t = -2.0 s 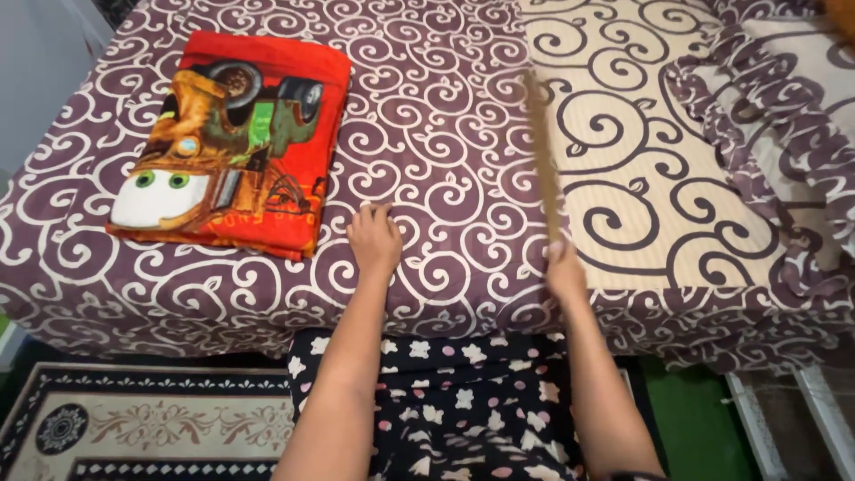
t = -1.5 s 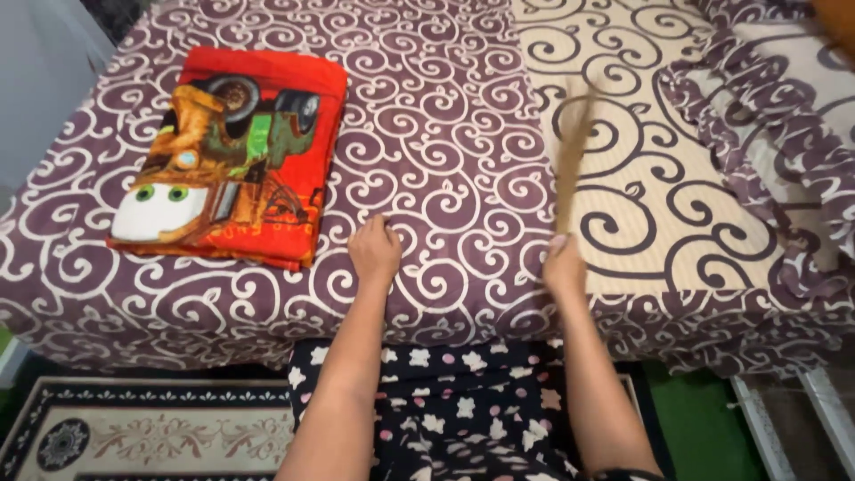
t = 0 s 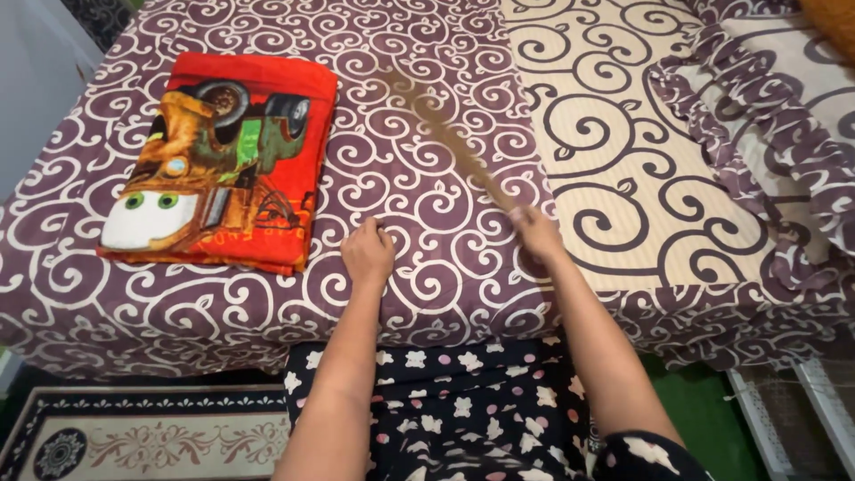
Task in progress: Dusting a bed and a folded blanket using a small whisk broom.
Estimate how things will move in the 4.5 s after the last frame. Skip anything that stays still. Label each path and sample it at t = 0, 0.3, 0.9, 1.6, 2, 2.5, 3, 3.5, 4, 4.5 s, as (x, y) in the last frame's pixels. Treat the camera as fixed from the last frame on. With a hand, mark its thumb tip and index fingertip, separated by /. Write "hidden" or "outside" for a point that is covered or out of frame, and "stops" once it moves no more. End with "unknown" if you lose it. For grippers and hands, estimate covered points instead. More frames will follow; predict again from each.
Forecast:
brown stick whisk broom: (458, 150) (448, 153) (521, 135) (477, 155) (470, 164) (449, 165) (490, 142) (497, 129) (459, 136) (498, 125)
left hand: (381, 229)/(379, 225) (385, 233)/(373, 217) (387, 232)/(373, 209) stops
right hand: (512, 212)/(519, 206) (506, 207)/(513, 205) (522, 205)/(528, 204) (538, 222)/(543, 213) (538, 220)/(542, 214) (514, 231)/(521, 222) (511, 215)/(514, 204) (508, 210)/(515, 190) (497, 216)/(499, 198) (506, 212)/(513, 195)

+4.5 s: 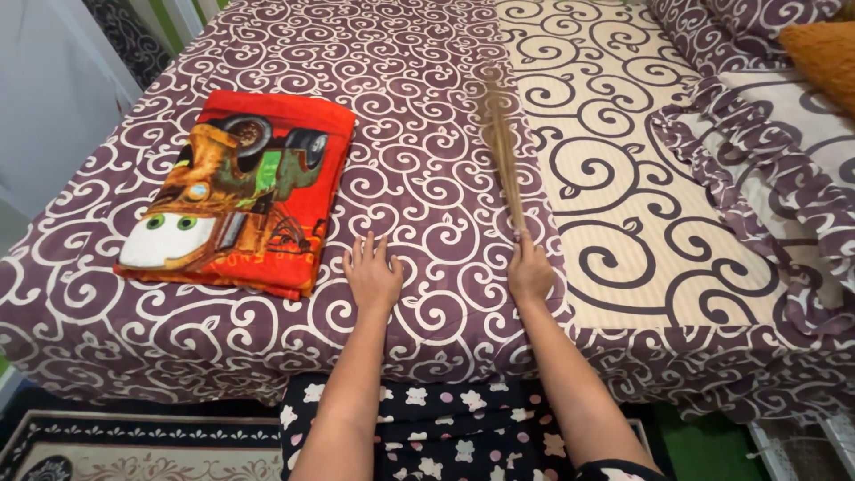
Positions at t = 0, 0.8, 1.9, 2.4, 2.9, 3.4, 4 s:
brown stick whisk broom: (505, 163) (490, 160) (469, 170) (498, 164) (475, 154) (448, 164) (482, 160)

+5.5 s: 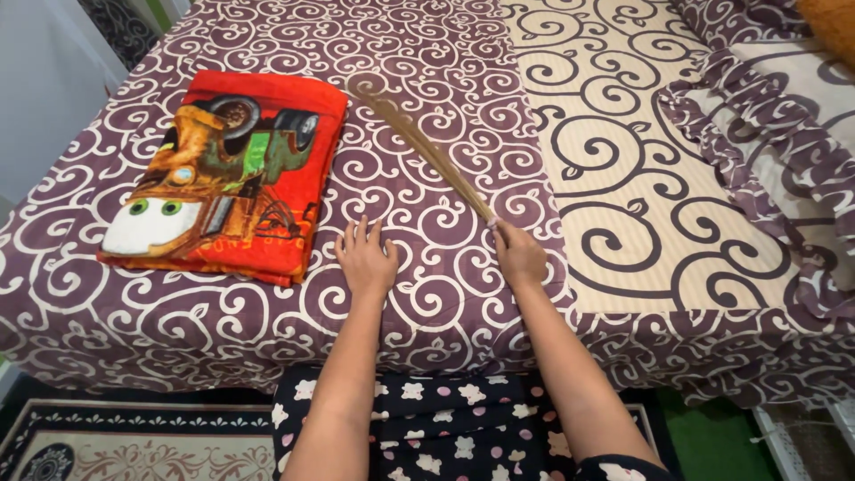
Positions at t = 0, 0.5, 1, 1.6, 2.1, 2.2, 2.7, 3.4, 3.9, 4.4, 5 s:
brown stick whisk broom: (432, 156) (472, 158) (532, 147) (485, 143) (435, 162) (480, 152) (511, 143) (475, 155) (512, 145) (509, 139) (436, 160)
right hand: (499, 228)/(504, 218) (522, 226)/(526, 218) (536, 229)/(541, 219) (524, 229)/(527, 217) (512, 230)/(512, 221) (514, 229)/(517, 221) (523, 228)/(527, 218) (509, 234)/(514, 220) (524, 229)/(531, 221) (527, 226)/(536, 213) (509, 229)/(513, 219)

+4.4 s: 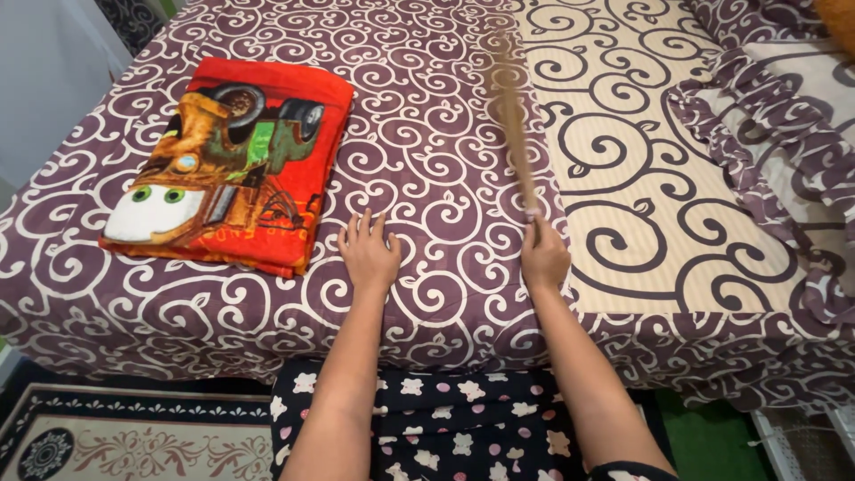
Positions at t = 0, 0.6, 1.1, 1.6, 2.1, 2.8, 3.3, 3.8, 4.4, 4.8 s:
brown stick whisk broom: (516, 136) (440, 156) (471, 150) (517, 144) (557, 164) (531, 183) (531, 183) (531, 183) (538, 161) (491, 180)
left hand: (391, 236)/(381, 215) (391, 235)/(381, 215) (391, 237)/(380, 216) (393, 238)/(382, 215) (416, 254)/(400, 226) (422, 266)/(416, 236) (423, 276)/(412, 245) stops
right hand: (531, 225)/(540, 212) (513, 227)/(517, 218) (513, 228)/(518, 217) (525, 224)/(532, 217) (557, 249)/(566, 244) (568, 270)/(585, 272) (580, 273)/(587, 278) (583, 292)/(590, 286) (530, 235)/(540, 232) (530, 243)/(533, 245)

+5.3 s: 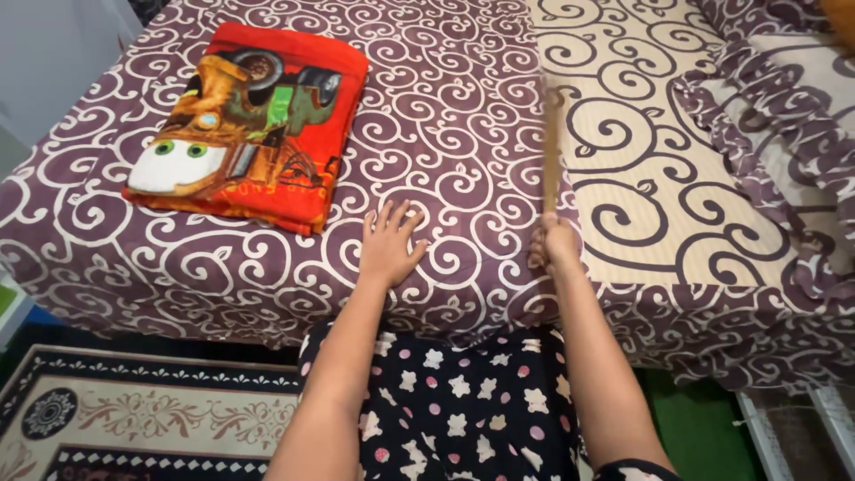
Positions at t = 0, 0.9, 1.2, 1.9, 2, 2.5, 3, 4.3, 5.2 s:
brown stick whisk broom: (552, 154) (577, 151) (542, 145) (519, 154) (565, 175) (640, 209) (581, 179) (511, 140) (519, 134)
left hand: (425, 243)/(420, 213) (427, 244)/(421, 216) (425, 244)/(420, 216) (428, 245)/(423, 216) (428, 244)/(423, 216) (428, 243)/(423, 213) (427, 244)/(422, 215) (389, 210)/(383, 188) (286, 181)/(234, 223)
right hand: (541, 213)/(537, 224) (532, 211)/(534, 214) (530, 207)/(528, 214) (528, 217)/(520, 223) (544, 227)/(536, 232) (559, 236)/(538, 241) (521, 235)/(521, 233) (504, 196)/(501, 205) (506, 195)/(503, 205)

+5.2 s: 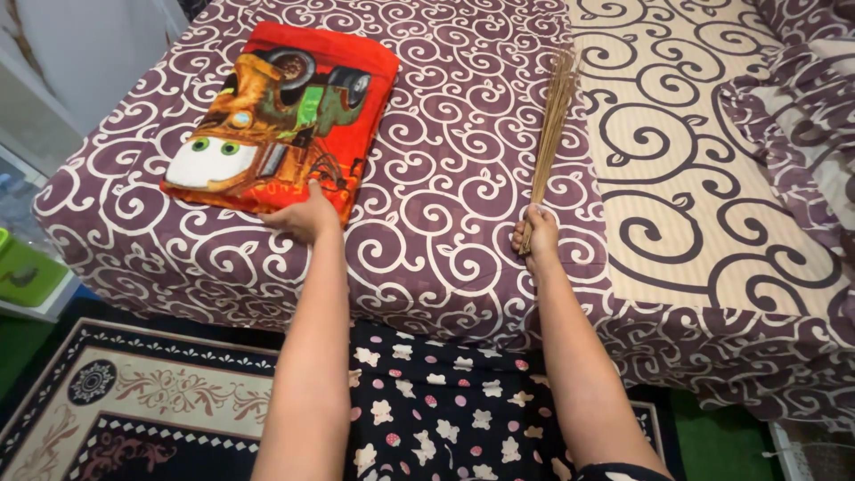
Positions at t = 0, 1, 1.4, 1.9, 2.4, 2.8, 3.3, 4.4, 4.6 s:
brown stick whisk broom: (550, 139) (456, 113) (449, 120) (409, 148) (462, 126) (463, 122) (422, 135) (482, 115) (461, 144)
folded red cartoon blanket: (286, 122) (369, 162) (364, 156) stops
left hand: (312, 180)/(261, 220) (366, 183)/(336, 161) (376, 195)/(348, 166) (374, 197)/(346, 169) (374, 197)/(346, 170) (374, 198)/(346, 171) (375, 197)/(324, 170) stops
right hand: (534, 202)/(530, 212) (495, 213)/(497, 210) (499, 214)/(505, 216) (499, 216)/(508, 226) (497, 193)/(507, 202) (494, 196)/(504, 197) (484, 215)/(495, 222) (512, 205)/(521, 215) (517, 217)/(529, 223)

